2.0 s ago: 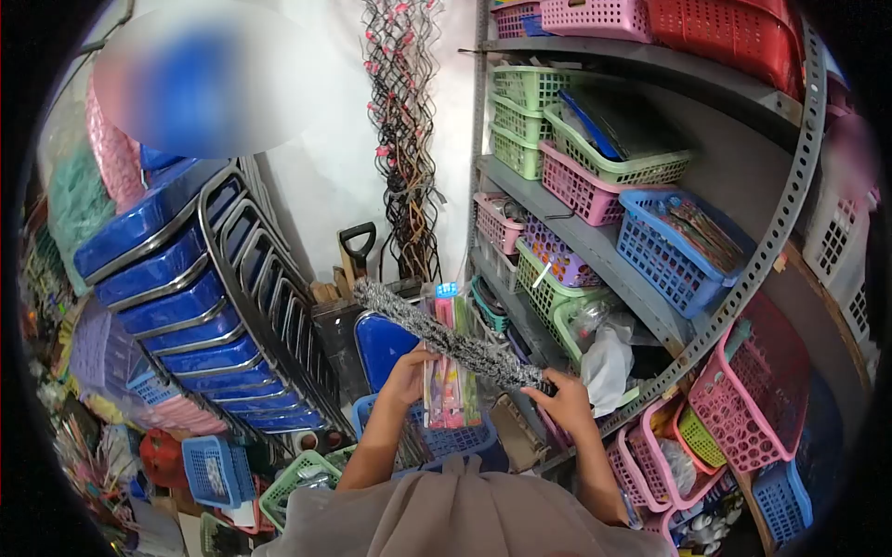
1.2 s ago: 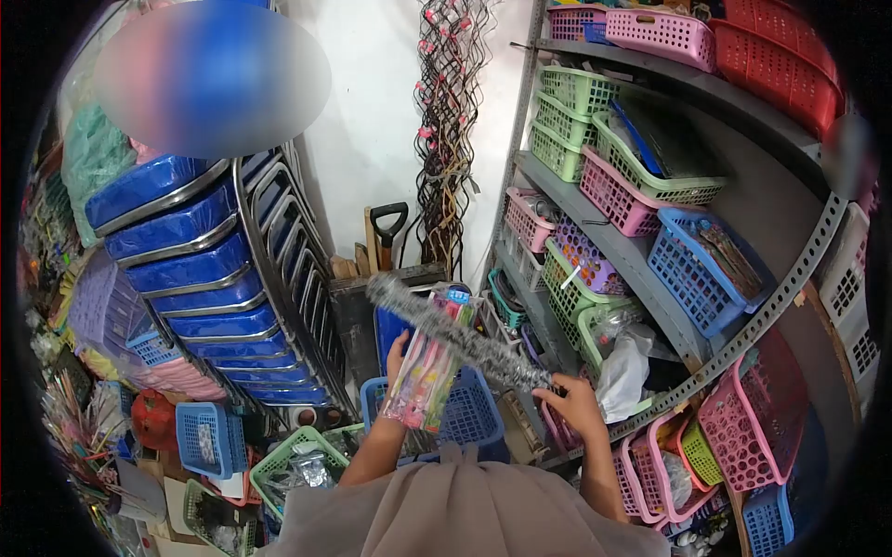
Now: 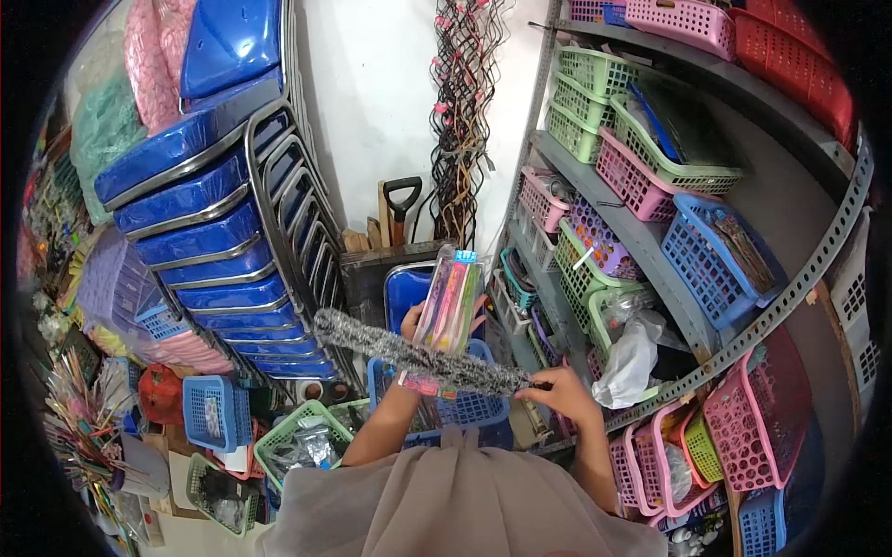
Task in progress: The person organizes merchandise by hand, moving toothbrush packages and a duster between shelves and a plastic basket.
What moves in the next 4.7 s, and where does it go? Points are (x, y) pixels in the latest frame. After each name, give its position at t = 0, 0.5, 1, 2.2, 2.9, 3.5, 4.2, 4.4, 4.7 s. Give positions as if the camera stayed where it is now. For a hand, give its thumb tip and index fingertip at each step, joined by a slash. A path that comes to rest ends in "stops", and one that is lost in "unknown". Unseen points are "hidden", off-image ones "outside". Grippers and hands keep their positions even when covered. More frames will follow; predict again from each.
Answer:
gray fluffy duster: (425, 361) (422, 351) (461, 303) (429, 381) hidden hidden hidden hidden hidden
pink and green toothbrush packs: (445, 320) (450, 320) (478, 325) (383, 370) (445, 350) (591, 322) (732, 186) (734, 219) (728, 245)
left hand: (424, 302)/(462, 283) (436, 299)/(462, 283) (471, 303)/(499, 295) (358, 351)/(389, 339) (430, 338)/(456, 325) (571, 338)/(580, 336) (634, 280)/(647, 264) (673, 270)/(687, 250) (699, 258)/(711, 225)
right hand: (519, 392)/(536, 389) (509, 395)/(525, 391) (526, 375)/(544, 376) (477, 405)/(488, 400) (453, 373)/(447, 373) (590, 352)/(599, 340) (749, 213)/(758, 198) (748, 219)/(755, 206) (730, 242)/(746, 227)

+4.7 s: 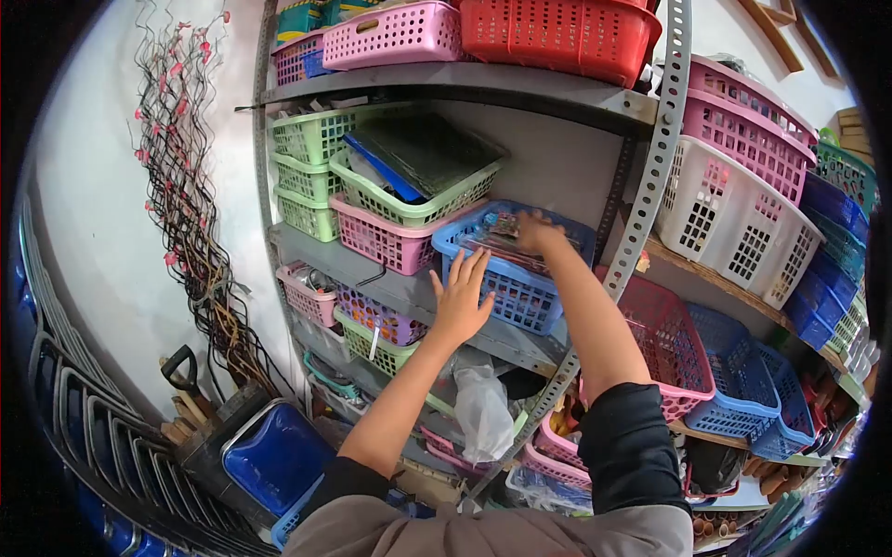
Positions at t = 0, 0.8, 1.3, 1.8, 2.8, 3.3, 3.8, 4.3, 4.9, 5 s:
gray fluffy duster: hidden hidden (346, 532) (337, 525) (332, 522) (329, 519) (354, 455) (333, 459) (318, 471) (322, 468)
red and white toothbrush packs: hidden hidden hidden (335, 548) (343, 540) (343, 542) (296, 516) (309, 503) (318, 503) (320, 502)
left hand: (490, 294)/(487, 254) (465, 319)/(456, 287) (332, 462)/(321, 451) (352, 544)/(342, 544) (359, 544)/(337, 545) (349, 545)/(348, 549) (295, 534)/(293, 522) (318, 520)/(302, 495) (322, 523)/(311, 494) (324, 522)/(313, 495)
right hand: (515, 247)/(526, 219) (455, 238)/(458, 228) (303, 455)/(305, 449) (385, 509)/(382, 499) (391, 512)/(389, 505) (388, 512)/(388, 504) (412, 499)/(417, 493) (420, 491)/(431, 486) (418, 486)/(427, 473) (419, 485)/(427, 473)

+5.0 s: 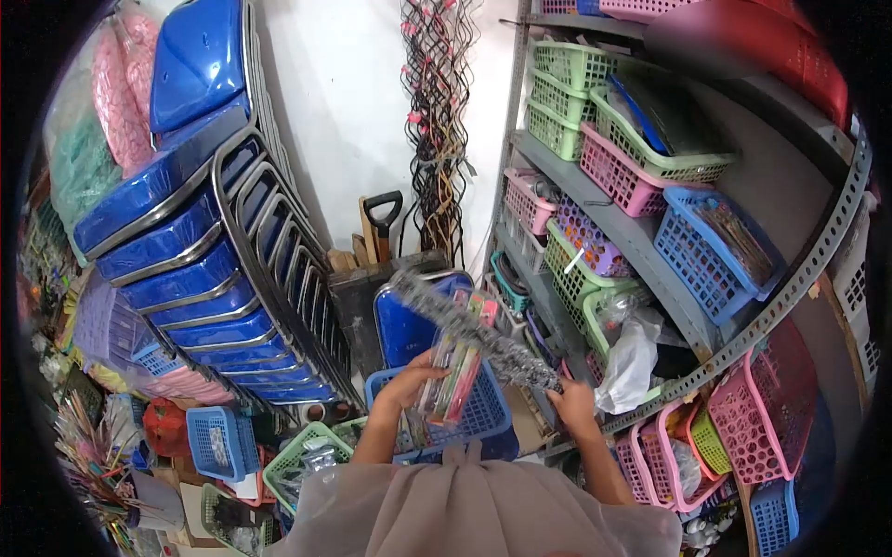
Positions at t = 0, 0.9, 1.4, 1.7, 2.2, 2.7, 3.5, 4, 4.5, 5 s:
gray fluffy duster: (477, 333) (527, 336) (557, 434) (560, 464) (520, 501) (573, 476) (651, 450) (600, 467) (627, 506) (667, 485)
red and white toothbrush packs: (457, 356) (487, 376) (549, 427) (552, 461) (559, 484) (571, 470) (546, 473) (552, 496) (620, 510) (634, 508)
left hand: (449, 374)/(456, 348) (471, 384)/(485, 365) (515, 416)/(540, 418) (524, 457)/(543, 452) (536, 484)/(559, 479) (549, 459)/(575, 454) (534, 476)/(561, 462) (550, 507)/(560, 468) (605, 527)/(622, 494) (625, 479)/(646, 500)
right hand: (543, 394)/(556, 388) (565, 429)/(577, 432) (598, 510)/(610, 513) (596, 541)/(610, 540) (590, 552)/(604, 549) (593, 555)/(605, 553) (621, 542)/(616, 547) (619, 543)/(626, 537) outside outside

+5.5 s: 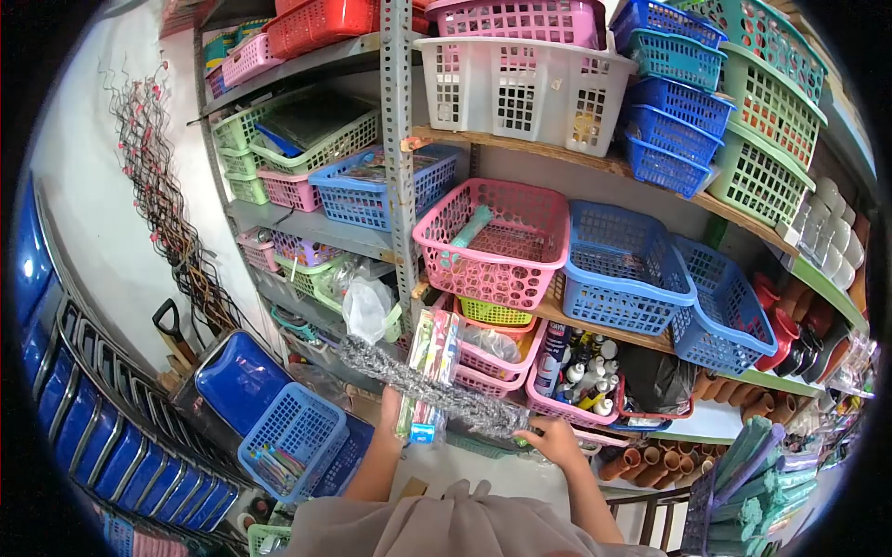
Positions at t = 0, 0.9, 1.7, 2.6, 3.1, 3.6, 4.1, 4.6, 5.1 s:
gray fluffy duster: (435, 393) (388, 386) (319, 279) (297, 414) hidden hidden hidden hidden (279, 435)
red and white toothbrush packs: (428, 376) (398, 356) (304, 292) (227, 372) (249, 337) (325, 140) (375, 164) stops
left hand: (401, 364)/(427, 361) (372, 351)/(391, 347) (278, 281)/(298, 274) (210, 369)/(219, 357) (239, 330)/(251, 323) (312, 208)/(312, 193) (337, 199)/(331, 174) (335, 202)/(329, 176) (282, 313)/(274, 298)
right hand: (517, 430)/(537, 431) (477, 417)/(499, 417) (361, 329)/(378, 336) (315, 401)/(322, 397) (262, 335)/(262, 338) (324, 170)/(333, 155) (355, 166)/(370, 151) (353, 169)/(376, 159) (268, 261)/(270, 258)

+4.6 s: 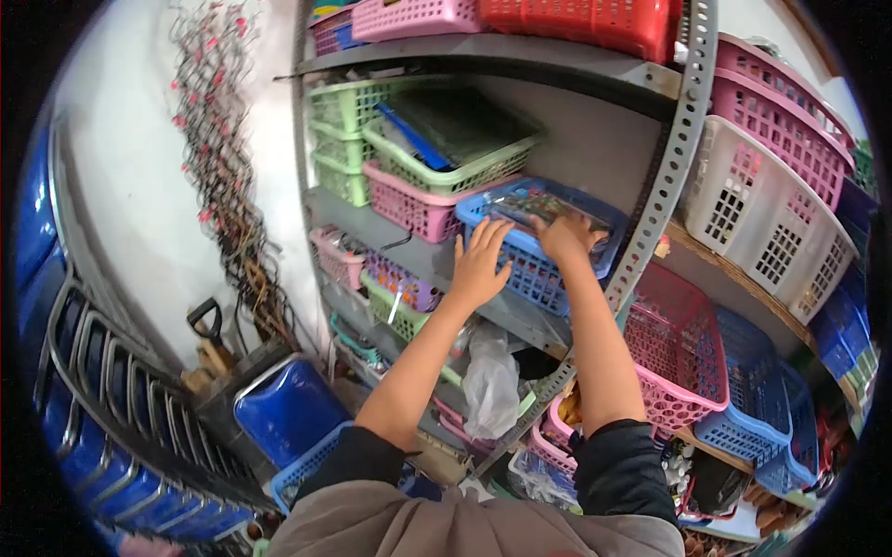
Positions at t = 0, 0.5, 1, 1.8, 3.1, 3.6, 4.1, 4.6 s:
gray fluffy duster: hidden (336, 492) (336, 492) (330, 489) (292, 397) (244, 420) (243, 455) (309, 535)
bright pink toothbrush packs: hidden hidden (318, 520) (319, 510) (209, 490) (231, 493) (243, 522) (272, 537)
left hand: (508, 264)/(508, 226) (405, 401)/(393, 376) (348, 514)/(339, 505) (341, 521)/(320, 518) (234, 518)/(217, 483) (254, 531)/(234, 488) (265, 555)/(231, 516) outside/(275, 548)
right hand: (533, 221)/(559, 213) (413, 349)/(416, 341) (369, 497)/(370, 493) (382, 494)/(388, 484) (362, 455)/(368, 451) (338, 458)/(346, 438) (340, 472)/(343, 449) (388, 491)/(392, 474)

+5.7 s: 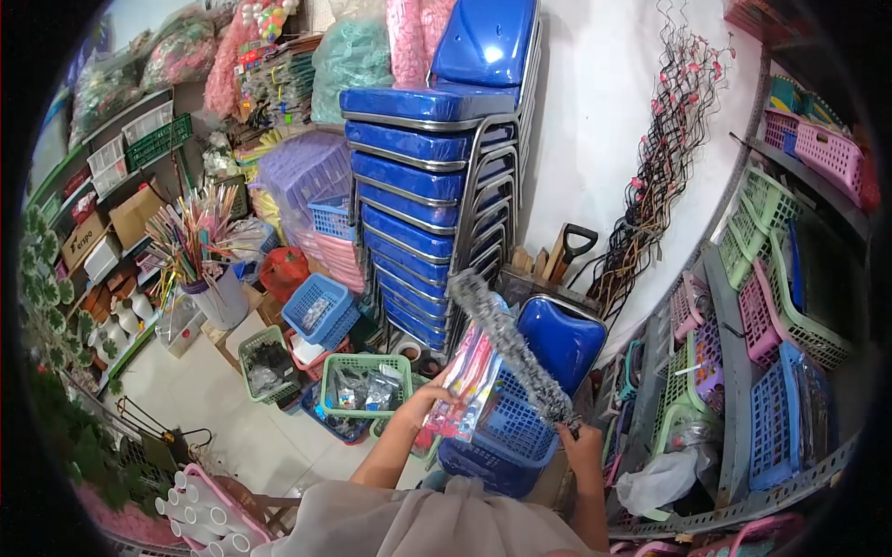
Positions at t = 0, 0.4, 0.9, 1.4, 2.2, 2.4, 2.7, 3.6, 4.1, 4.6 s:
gray fluffy duster: (513, 348) (474, 355) (499, 316) (509, 315) (566, 304) (601, 313) (536, 333) (522, 341) (529, 343) (493, 345)
bright pink toothbrush packs: (467, 379) (472, 319) (498, 302) (527, 291) (510, 299) (511, 316) (521, 333) (514, 331) (506, 326) (505, 316)
left hand: (451, 398)/(463, 362) (439, 320)/(460, 321) (468, 293)/(482, 299) (506, 282)/(534, 291) (502, 297)/(521, 301) (506, 312)/(517, 317) (506, 339)/(524, 330) (497, 314)/(515, 323) (496, 309)/(520, 317) (494, 299)/(520, 308)
right hand: (554, 429)/(569, 429) (539, 406)/(558, 415) (537, 385)/(557, 388) (536, 383)/(555, 388) (554, 388)/(545, 399) (576, 396)/(564, 416) (566, 395)/(584, 415) (549, 413)/(559, 433) (542, 422)/(547, 434) (531, 412)/(538, 426)

